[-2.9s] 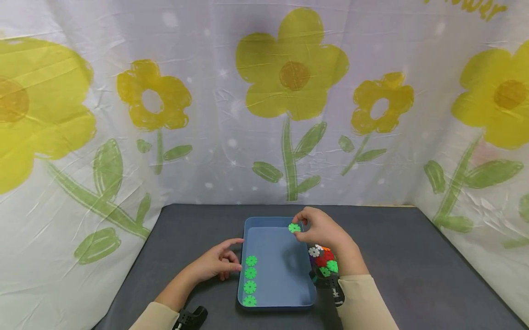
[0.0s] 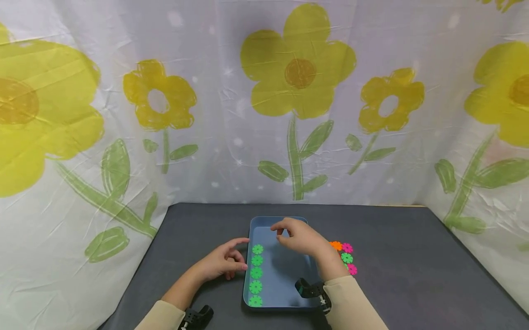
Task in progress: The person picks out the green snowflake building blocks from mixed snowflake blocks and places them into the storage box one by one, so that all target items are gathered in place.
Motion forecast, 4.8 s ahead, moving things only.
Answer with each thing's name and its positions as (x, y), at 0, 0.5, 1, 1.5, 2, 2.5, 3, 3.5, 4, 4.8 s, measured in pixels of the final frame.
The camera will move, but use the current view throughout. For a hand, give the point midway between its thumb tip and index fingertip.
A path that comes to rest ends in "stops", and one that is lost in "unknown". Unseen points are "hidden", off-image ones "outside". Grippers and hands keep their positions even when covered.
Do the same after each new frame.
green snowflake block: (347, 258) (347, 258) (347, 258) (347, 258) (347, 258) (347, 258) (348, 259) (349, 259) (345, 248) (299, 226)
right hand: (267, 232) (295, 234) (329, 247) (340, 257) (338, 257) (340, 259) (340, 259) (340, 259) (336, 249) (292, 228)

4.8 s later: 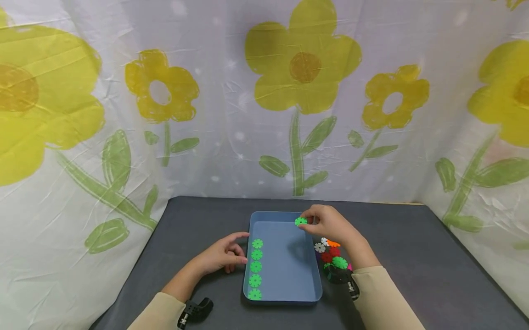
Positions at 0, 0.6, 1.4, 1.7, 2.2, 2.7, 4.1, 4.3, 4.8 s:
green snowflake block: (300, 222) (274, 218) (258, 227) (259, 232) stops
right hand: (292, 224) (266, 219) (255, 231) (253, 233) (257, 231) (254, 230) (323, 236) (328, 251) (330, 261)

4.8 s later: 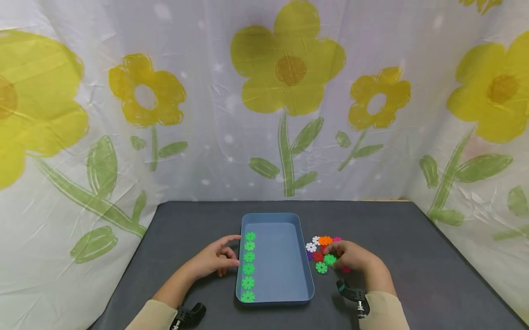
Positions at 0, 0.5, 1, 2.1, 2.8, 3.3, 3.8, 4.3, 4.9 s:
green snowflake block: (330, 259) (330, 255) (326, 240) (282, 215) (259, 216) (254, 224) (252, 228) stops
right hand: (322, 259) (322, 255) (317, 241) (274, 216) (252, 217) (247, 224) (245, 228) (246, 225) (254, 226)

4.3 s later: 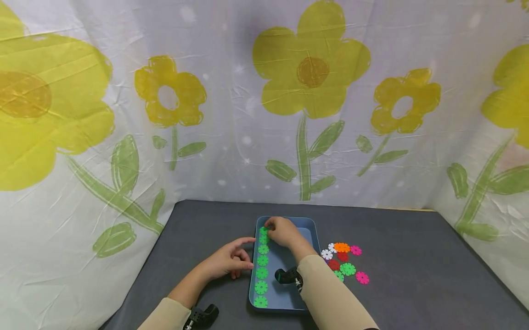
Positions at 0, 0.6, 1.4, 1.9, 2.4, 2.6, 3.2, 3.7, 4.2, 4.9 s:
green snowflake block: (339, 276) (339, 276) (339, 276) (339, 276) (339, 276) (337, 274) (335, 274) (339, 265) (331, 251) (298, 267)
right hand: (260, 228) (269, 229) (297, 248) (323, 266) (331, 277) (331, 275) (327, 274) (331, 264) (322, 252) (291, 269)

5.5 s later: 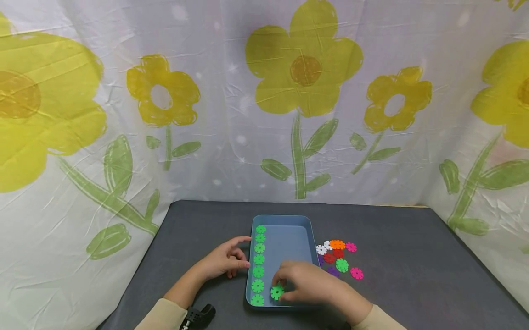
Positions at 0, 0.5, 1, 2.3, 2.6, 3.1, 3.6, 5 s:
green snowflake block: (342, 265) (342, 265) (342, 265) (342, 265) (342, 265) (341, 265) (341, 264) (331, 245)
right hand: (270, 291) (267, 299) (276, 288) (327, 256) (333, 265) (333, 266) (333, 264) (323, 246)

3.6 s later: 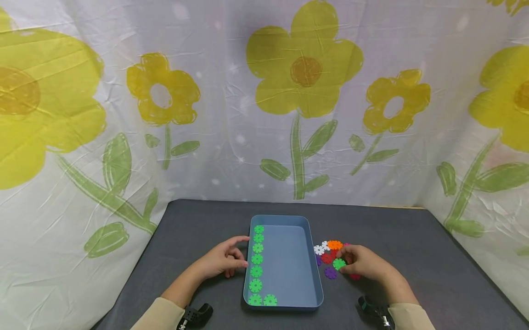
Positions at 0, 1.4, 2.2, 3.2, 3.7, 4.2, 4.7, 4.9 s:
green snowflake block: (339, 264) (329, 245) (291, 253) (271, 283) stops
right hand: (331, 264) (321, 246) (284, 254) (264, 283) (262, 281) (274, 264) (298, 245) (309, 241)

